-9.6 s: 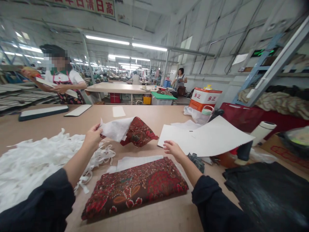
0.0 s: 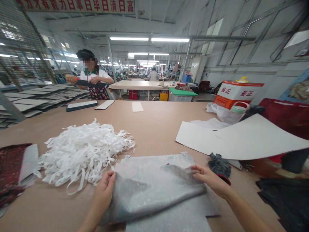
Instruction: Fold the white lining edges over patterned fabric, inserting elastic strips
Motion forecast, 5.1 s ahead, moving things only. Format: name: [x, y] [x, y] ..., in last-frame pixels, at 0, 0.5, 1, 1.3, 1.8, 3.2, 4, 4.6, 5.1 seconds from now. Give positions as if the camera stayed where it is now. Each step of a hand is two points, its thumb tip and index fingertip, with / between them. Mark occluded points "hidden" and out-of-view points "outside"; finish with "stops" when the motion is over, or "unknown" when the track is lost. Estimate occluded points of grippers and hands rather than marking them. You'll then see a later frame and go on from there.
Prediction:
red patterned fabric panel with white lining: [154, 188] [165, 186] [158, 185] [161, 188] [163, 196] [163, 197] [159, 183] stops
stack of lined patterned fabric panels: [171, 216] [171, 216] [171, 216] [171, 216] [117, 214] hidden hidden hidden hidden
left hand: [117, 174]/[117, 176] [113, 167]/[112, 168] [123, 174]/[122, 163] [122, 179]/[119, 169] [122, 187]/[119, 184] [156, 217]/[160, 213] [185, 187]/[187, 181] [184, 189]/[183, 179] [183, 187]/[186, 178]
right hand: [193, 173]/[189, 172] [206, 151]/[202, 148] [195, 167]/[195, 156] [198, 169]/[199, 161] [198, 181]/[203, 178] [194, 167]/[191, 165] [191, 168]/[192, 169] [195, 172]/[190, 170] [197, 176]/[193, 176]

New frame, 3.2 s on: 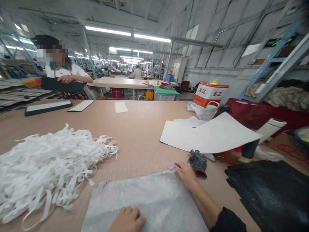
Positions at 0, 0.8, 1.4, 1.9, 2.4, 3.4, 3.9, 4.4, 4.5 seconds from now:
red patterned fabric panel with white lining: [147, 208] [143, 194] [141, 196] [142, 194] [137, 195] [135, 202] stops
left hand: [141, 230]/[145, 224] [169, 190]/[171, 184] [168, 193]/[167, 182] [167, 191]/[170, 181] [165, 199]/[163, 175] [98, 171]/[99, 163] [110, 172]/[113, 168] [77, 180]/[79, 165] [83, 167]/[83, 155]
right hand: [177, 168]/[174, 166] [175, 169]/[175, 170] [178, 173]/[173, 172] [179, 178]/[176, 178] [166, 191]/[163, 172] [142, 156]/[140, 156] [147, 152]/[148, 154] [94, 175]/[85, 172] [97, 168]/[91, 166]

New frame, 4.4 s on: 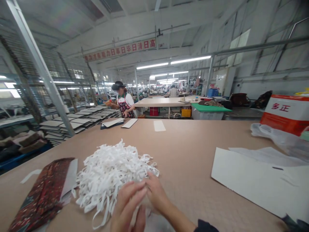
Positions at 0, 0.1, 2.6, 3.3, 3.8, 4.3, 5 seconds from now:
white elastic strip: hidden hidden [184, 229] [182, 226] outside outside [185, 231]
left hand: [138, 198]/[140, 183] [139, 184]/[139, 172] [151, 217]/[149, 219] [149, 214]/[150, 216] [167, 219]/[164, 210] outside [152, 217]/[149, 223]
right hand: [144, 194]/[138, 188] [146, 187]/[141, 183] outside outside [206, 230]/outside outside outside

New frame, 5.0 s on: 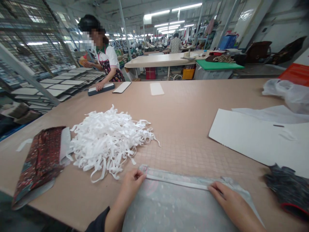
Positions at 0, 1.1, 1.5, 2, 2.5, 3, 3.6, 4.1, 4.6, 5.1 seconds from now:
red patterned fabric panel with white lining: [181, 208] [181, 208] [181, 208] [181, 208] [181, 208] [181, 208] [181, 208] [181, 208] [181, 208] outside
white elastic strip: [177, 182] [176, 178] [175, 176] [176, 176] [175, 175] [180, 174] [179, 174] [179, 176] [191, 176] [192, 175]
left hand: [146, 175]/[143, 179] [143, 175]/[145, 174] [141, 186]/[156, 175] [153, 184]/[166, 175] [188, 189]/[194, 181] [191, 188]/[203, 180] [192, 188]/[202, 180] [153, 183]/[165, 178] unknown
right hand: [210, 188]/[209, 193] [209, 183]/[212, 191] [209, 180]/[212, 189] [210, 181]/[211, 186] [213, 182]/[213, 184] [241, 184]/[239, 188] [242, 186]/[239, 184] [241, 203]/[226, 187] [249, 193]/[244, 192] [250, 190]/[251, 192]

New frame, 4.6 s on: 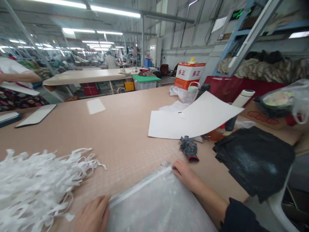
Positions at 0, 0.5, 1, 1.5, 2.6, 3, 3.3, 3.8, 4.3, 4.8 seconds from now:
red patterned fabric panel with white lining: [154, 209] [176, 197] [179, 195] [179, 195] [177, 196] [177, 198] [178, 200] [171, 205] [152, 215] [134, 227]
white elastic strip: [141, 186] [138, 186] [140, 184] [141, 185] [139, 186] [139, 187] [139, 187] [134, 191] [137, 187] [136, 189]
right hand: [175, 170]/[173, 171] [174, 168]/[175, 168] [172, 165]/[169, 159] [169, 164]/[170, 164] [169, 163]/[169, 163] [169, 163]/[168, 162] [169, 160]/[167, 160] [171, 172]/[163, 170] [170, 179]/[162, 174] [146, 184]/[146, 187]

